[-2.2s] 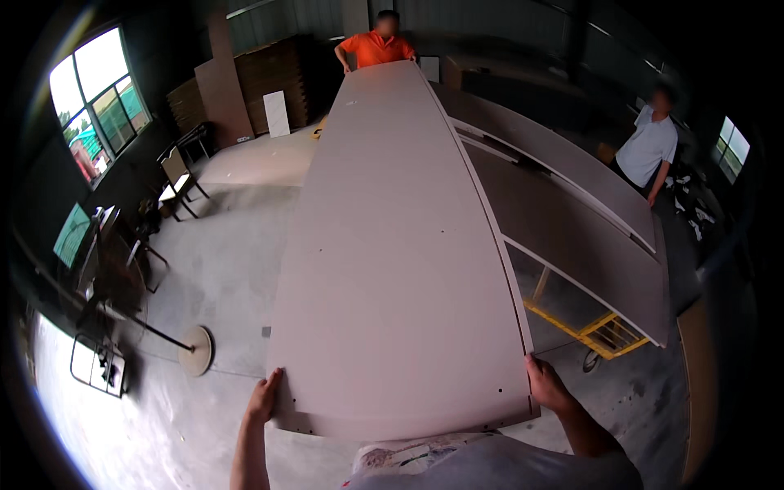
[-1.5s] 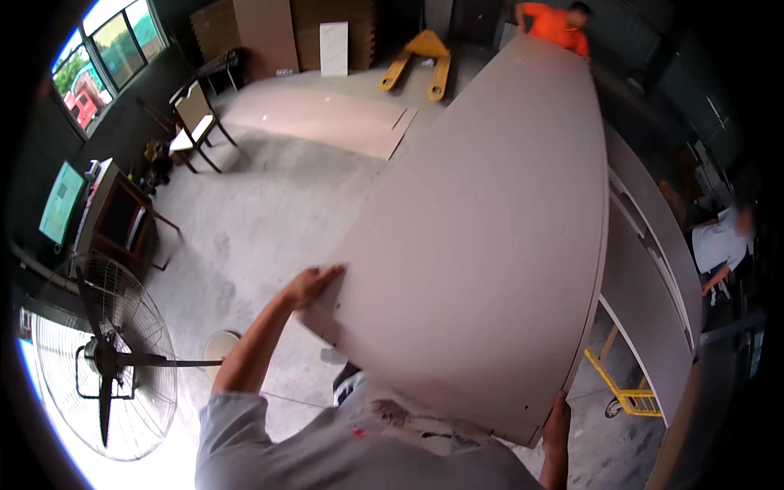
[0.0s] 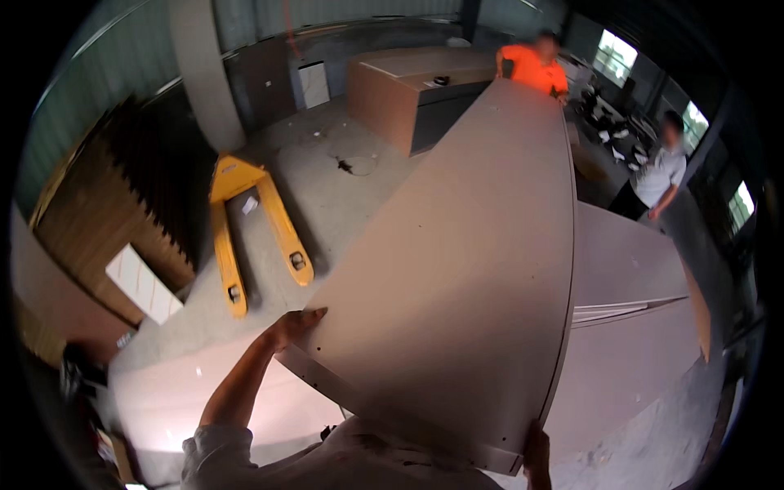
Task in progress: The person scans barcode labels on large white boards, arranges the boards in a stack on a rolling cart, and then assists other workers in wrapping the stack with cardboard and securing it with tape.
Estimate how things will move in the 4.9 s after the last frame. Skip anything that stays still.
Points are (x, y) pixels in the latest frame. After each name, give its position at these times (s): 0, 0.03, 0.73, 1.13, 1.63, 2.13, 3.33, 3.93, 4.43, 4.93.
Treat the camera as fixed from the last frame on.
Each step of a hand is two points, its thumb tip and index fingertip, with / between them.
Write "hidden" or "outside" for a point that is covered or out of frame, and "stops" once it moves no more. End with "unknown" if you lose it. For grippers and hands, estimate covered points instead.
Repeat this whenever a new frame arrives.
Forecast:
long pale boards: (472, 251) (459, 242) (440, 135) (429, 99) (424, 76) (427, 64) (420, 55) (418, 53) (411, 62) (406, 65)
left hand: (315, 314)/(313, 313) (313, 299)/(310, 298) (356, 113)/(349, 130) (361, 86)/(359, 97) (374, 63)/(371, 70) (377, 61)/(371, 69) (365, 64)/(361, 68) stops
right hand: (532, 418)/(517, 426) (529, 408)/(514, 417) (467, 183)/(462, 201) (438, 123)/(434, 135) (422, 86)/(419, 96) (411, 85)/(406, 94) (393, 76)/(391, 86) (392, 74)/(390, 79) (405, 84)/(412, 86) (401, 77)/(408, 84)

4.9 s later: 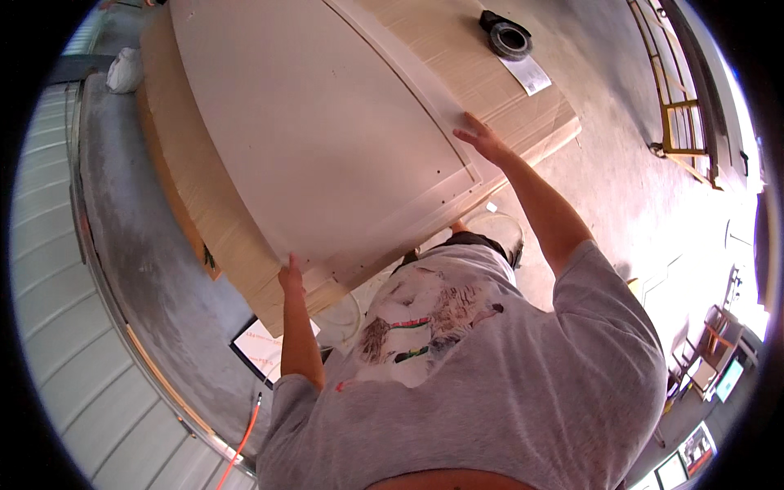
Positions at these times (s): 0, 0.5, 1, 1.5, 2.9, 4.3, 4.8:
long pale boards: (312, 104) (315, 95) (322, 98) (323, 108) (262, 69) stops
left hand: (291, 253)/(290, 266) (312, 244)/(313, 257) (313, 246)/(310, 259) (315, 255)/(310, 268) (273, 282)/(256, 291) (265, 288)/(259, 283) (275, 296)/(259, 291)
right hand: (456, 131)/(467, 113) (469, 142)/(474, 115) (482, 145)/(482, 128) (484, 150)/(479, 133) (432, 177)/(431, 136) unknown

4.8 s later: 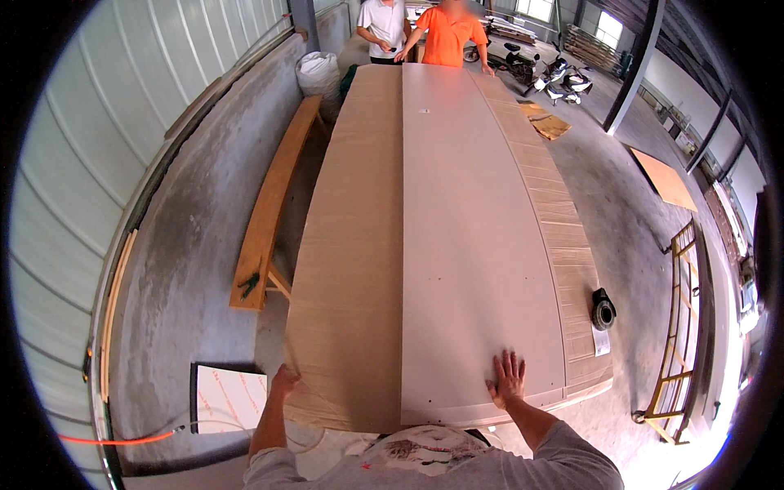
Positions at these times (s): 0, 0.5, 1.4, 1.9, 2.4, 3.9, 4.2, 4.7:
long pale boards: (473, 220) (473, 220) (473, 220) (473, 220) (486, 310) (532, 233) (538, 240) (538, 240)
large brown cardboard sheet: (355, 220) (355, 220) (359, 222) (365, 310) (365, 310) (475, 241) (474, 236) (481, 217)
left hand: (302, 380)/(286, 362) (306, 377)/(290, 364) (291, 372)/(280, 369) (382, 394)/(367, 375) (410, 397)/(398, 393) (447, 366)/(420, 348) (447, 369)/(422, 349) (436, 305)/(414, 286)

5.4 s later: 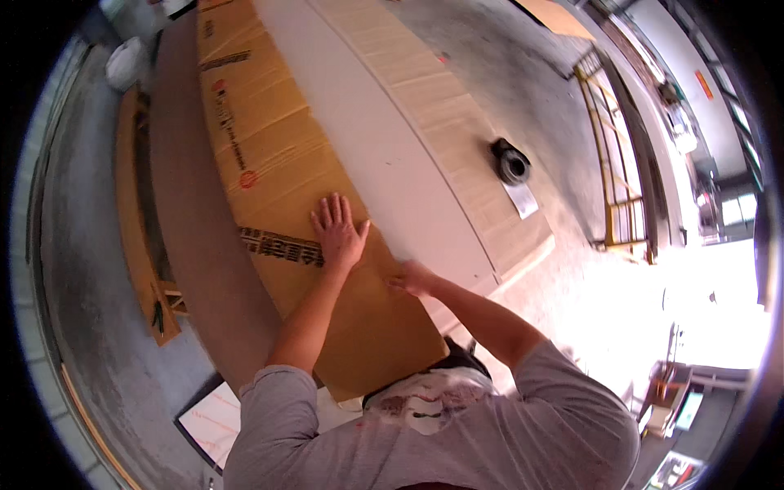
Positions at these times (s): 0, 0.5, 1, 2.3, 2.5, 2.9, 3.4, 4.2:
large brown cardboard sheet: (282, 159) (315, 163) (298, 150) (221, 158) (186, 199) (174, 225) (182, 198) (184, 225)
black tape dispenser: (511, 163) (507, 169) (426, 214) (245, 344) hidden hidden hidden hidden
left hand: (366, 221)/(343, 196) (399, 277)/(378, 249) (388, 258)/(382, 246) (282, 383)/(277, 365) (274, 429)/(275, 413) (289, 439)/(294, 430) (283, 408)/(288, 398) (307, 414)/(309, 409)
right hand: (390, 283)/(390, 277) (519, 177)/(529, 159) (454, 213)/(457, 204) (346, 380)/(324, 397) (364, 346)/(347, 339) (512, 188)/(530, 177) (517, 184)/(523, 175) (528, 189)/(530, 185)

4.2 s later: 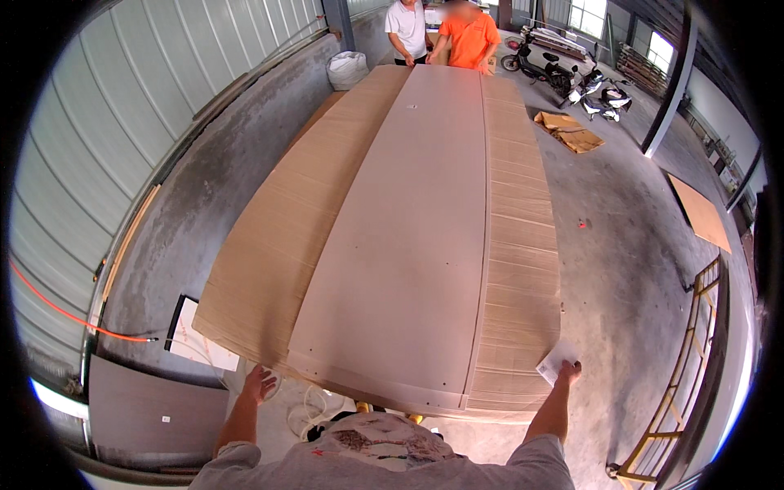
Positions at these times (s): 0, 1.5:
white paper label: (556, 364) (581, 372)
left hand: (259, 363)/(264, 366) (330, 375)/(332, 345)
right hand: (566, 359)/(571, 357) (580, 372)/(577, 371)

